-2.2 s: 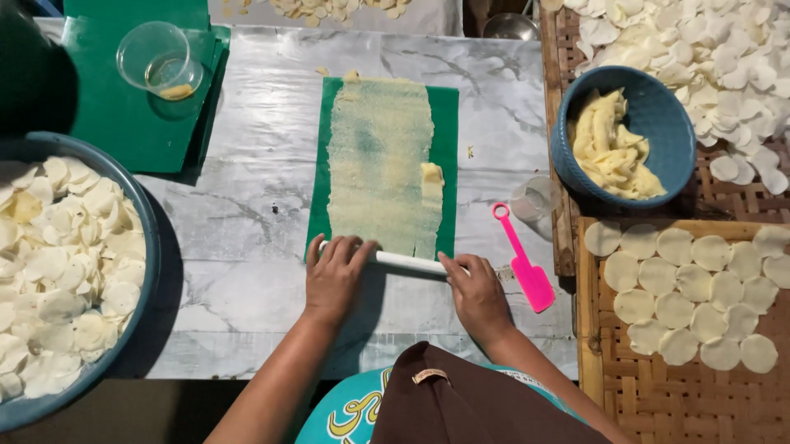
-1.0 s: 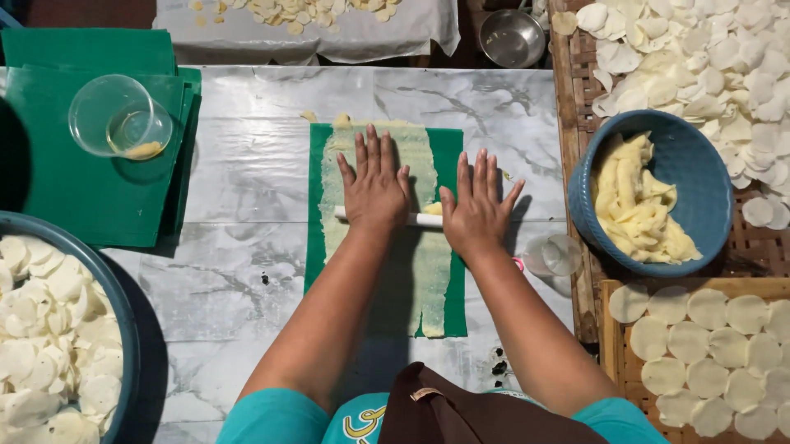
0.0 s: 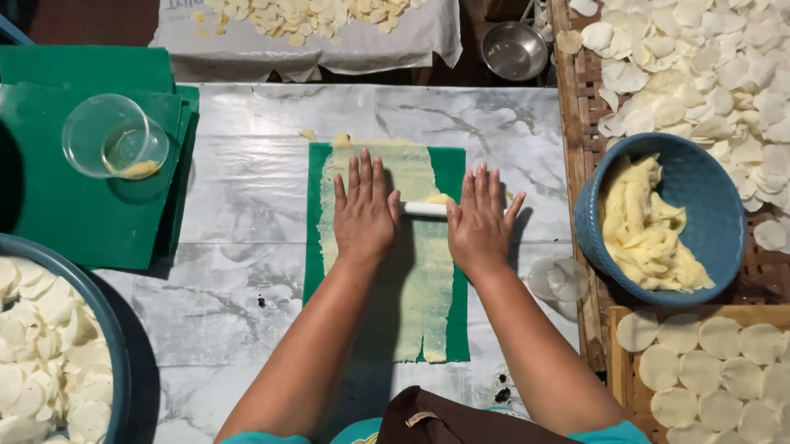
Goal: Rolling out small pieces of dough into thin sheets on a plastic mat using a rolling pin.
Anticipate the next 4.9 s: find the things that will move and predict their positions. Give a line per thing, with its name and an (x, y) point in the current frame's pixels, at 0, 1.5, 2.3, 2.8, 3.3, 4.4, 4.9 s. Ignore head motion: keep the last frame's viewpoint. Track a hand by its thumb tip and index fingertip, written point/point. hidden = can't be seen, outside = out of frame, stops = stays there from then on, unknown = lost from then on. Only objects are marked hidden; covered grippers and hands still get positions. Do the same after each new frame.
white rolling pin: (422, 208) (421, 148) (431, 143) (384, 227) (376, 162) (392, 289) (395, 326)
left hand: (397, 191)/(377, 159) (384, 86)/(360, 54) (401, 156)/(394, 131) (351, 233)/(340, 206) (340, 113)/(313, 76) (386, 254)/(353, 224) (384, 333)/(375, 297)
right hand: (447, 202)/(469, 172) (454, 87)/(474, 63) (461, 159)/(463, 141) (407, 243)/(408, 210) (386, 111)/(407, 67) (418, 295)/(432, 249) (727, 220)/(718, 209)

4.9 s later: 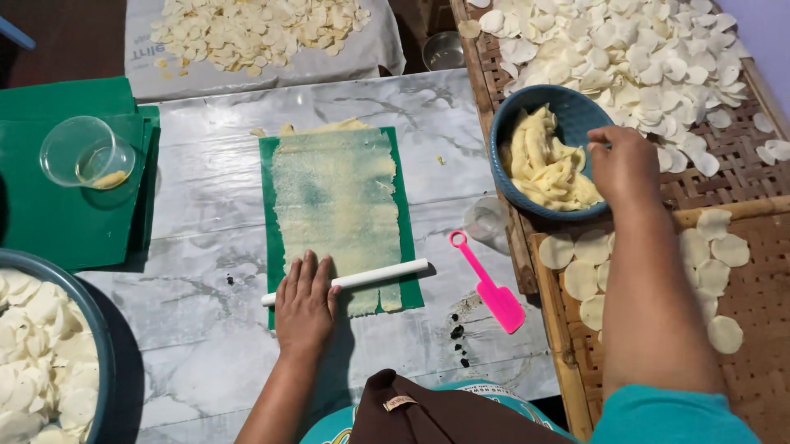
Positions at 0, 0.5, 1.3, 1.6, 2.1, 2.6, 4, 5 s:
white rolling pin: (347, 281) (351, 282) (351, 278) (350, 279) (348, 281) (346, 285) (272, 237) (282, 242)
long strip of yellow dough: hidden hidden (588, 146) (601, 145) (612, 142) (667, 105) (253, 238) (253, 238)
left hand: (337, 287)/(326, 257) (338, 290)/(333, 263) (338, 288)/(335, 263) (342, 288)/(335, 275) (341, 289)/(335, 276) (332, 296)/(325, 283) (265, 242)/(257, 230) (248, 250)/(254, 237)
right hand: (596, 144)/(591, 139) (590, 151)/(574, 149) (584, 148)/(588, 146) (607, 142)/(612, 136) (622, 140)/(625, 132) (660, 136)/(674, 106) (295, 220)/(308, 196) (308, 249)/(304, 229)

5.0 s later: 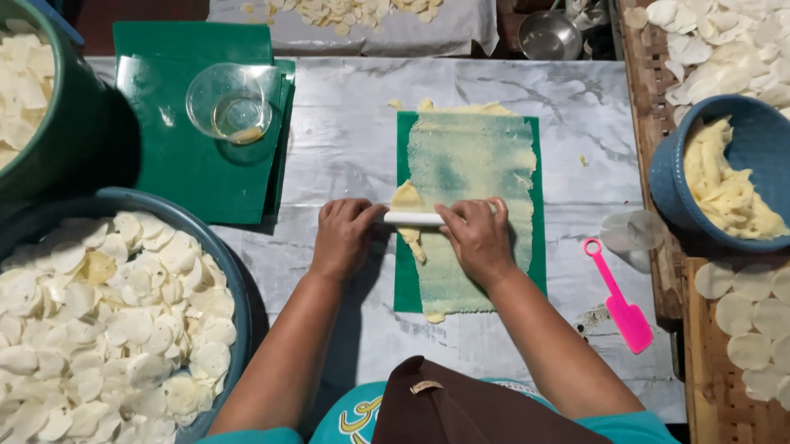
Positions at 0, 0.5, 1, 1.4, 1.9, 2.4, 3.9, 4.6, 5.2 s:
white rolling pin: (413, 218) (415, 221) (414, 231) (421, 262) (416, 221) (409, 261) (416, 234) (412, 163) (416, 126)
left hand: (376, 223)/(385, 210) (390, 200)/(377, 171) (384, 195)/(367, 168) (391, 260)/(387, 228) (377, 166)/(362, 137) (373, 270)/(371, 232) (370, 235)/(374, 222) (379, 119)/(367, 88) (389, 90)/(371, 64)
right hand: (440, 229)/(438, 208) (435, 211)/(458, 177) (440, 191)/(457, 162) (447, 266)/(462, 231) (441, 163)/(461, 132) (438, 266)/(444, 226) (452, 248)/(445, 227) (429, 130)/(446, 98) (430, 87)/(453, 58)

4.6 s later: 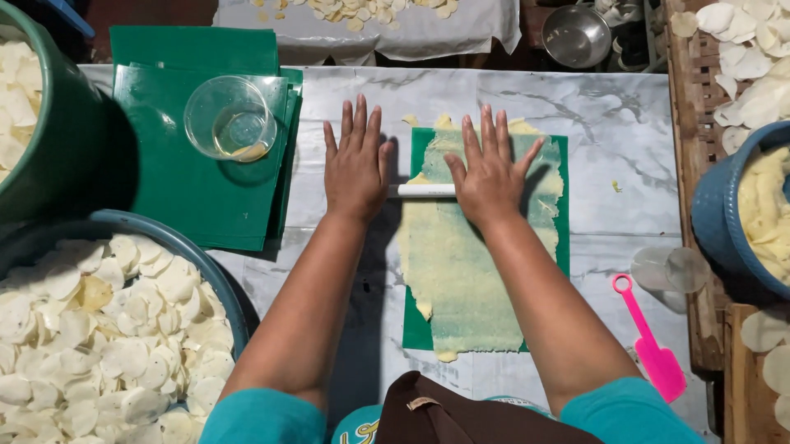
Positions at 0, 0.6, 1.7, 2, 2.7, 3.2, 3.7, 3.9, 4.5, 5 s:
white rolling pin: (426, 190) (430, 147) (428, 183) (427, 196) (424, 237) (427, 263) (422, 289) (420, 300) (424, 329) (461, 352)
left hand: (391, 143)/(378, 108) (401, 108)/(382, 78) (400, 129)/(374, 97) (389, 162)/(370, 127) (381, 188)/(360, 154) (385, 233)/(361, 193) (380, 259)/(363, 223) (382, 284)/(368, 248) (387, 316)/(372, 278) (383, 352)/(393, 336)
right hand: (445, 155)/(464, 119) (447, 106)/(472, 73) (471, 136)/(486, 98) (452, 165)/(469, 130) (451, 187)/(465, 151) (461, 235)/(479, 199) (452, 259)/(464, 223) (448, 285)/(462, 248) (455, 311)/(460, 279) (531, 385)/(529, 363)

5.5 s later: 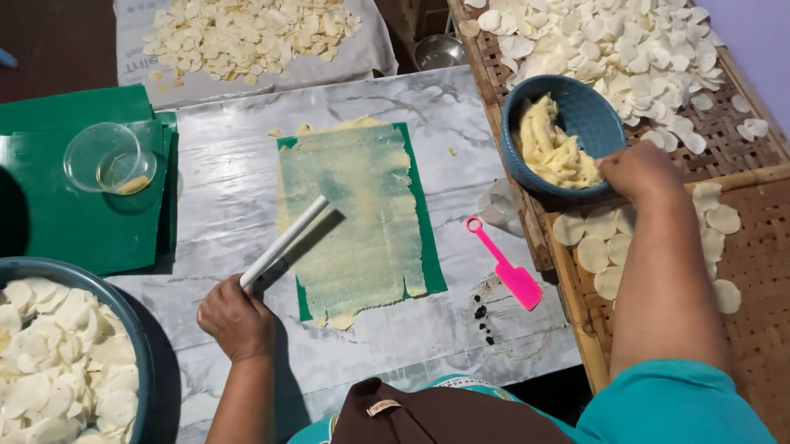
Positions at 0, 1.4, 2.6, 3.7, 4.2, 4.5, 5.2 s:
white rolling pin: (272, 255) (275, 251) (274, 252) (267, 249) (267, 251) (266, 252) (403, 242)
small lump of yellow dough: hidden hidden (577, 168) (447, 215) (421, 231) (421, 231) (428, 215)
left hand: (250, 294)/(241, 280) (255, 288)/(246, 281) (252, 292)/(243, 278) (247, 283)/(238, 279) (246, 286)/(238, 281) (246, 288)/(237, 283) (365, 257)/(366, 242)
right hand: (600, 162)/(604, 172) (537, 127)/(538, 125) (567, 171)/(582, 162) (448, 223)/(450, 206) (434, 236)/(430, 229) (429, 227)/(431, 217) (498, 206)/(501, 186)

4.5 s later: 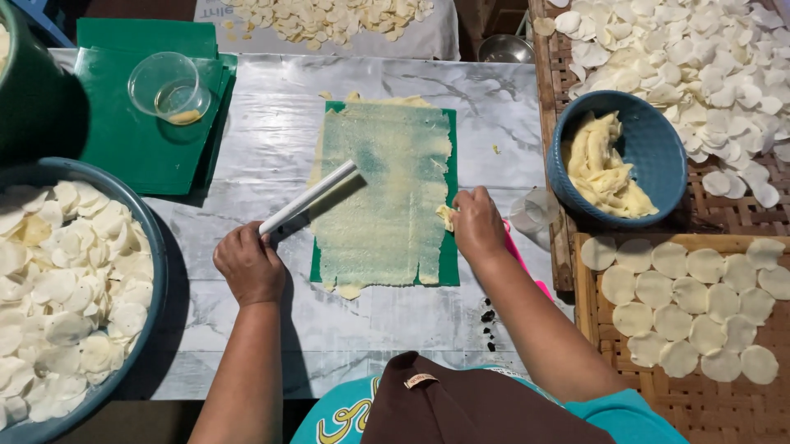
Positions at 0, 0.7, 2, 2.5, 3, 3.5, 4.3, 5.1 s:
white rolling pin: (291, 208) (425, 225) (432, 206) (431, 217) (438, 254) (427, 205) (431, 186) (428, 142)
small lump of yellow dough: (446, 217) (455, 201) (455, 201) (455, 201) (455, 201) (455, 201) hidden hidden
small clear plastic cup: (531, 211) (530, 189) stops
left hand: (267, 238)/(260, 231) (385, 232)/(389, 217) (399, 207)/(395, 180) (406, 199)/(396, 172) (393, 249)/(404, 239) (409, 207)/(392, 180) (409, 176)/(390, 147) (413, 137)/(397, 109)
right hand: (454, 216)/(459, 205) (531, 206)/(538, 186) (443, 224)/(468, 187) (452, 209)/(472, 180) (485, 270)/(478, 253) (446, 209)/(471, 180) (445, 203)/(470, 171) (441, 150)/(462, 124)

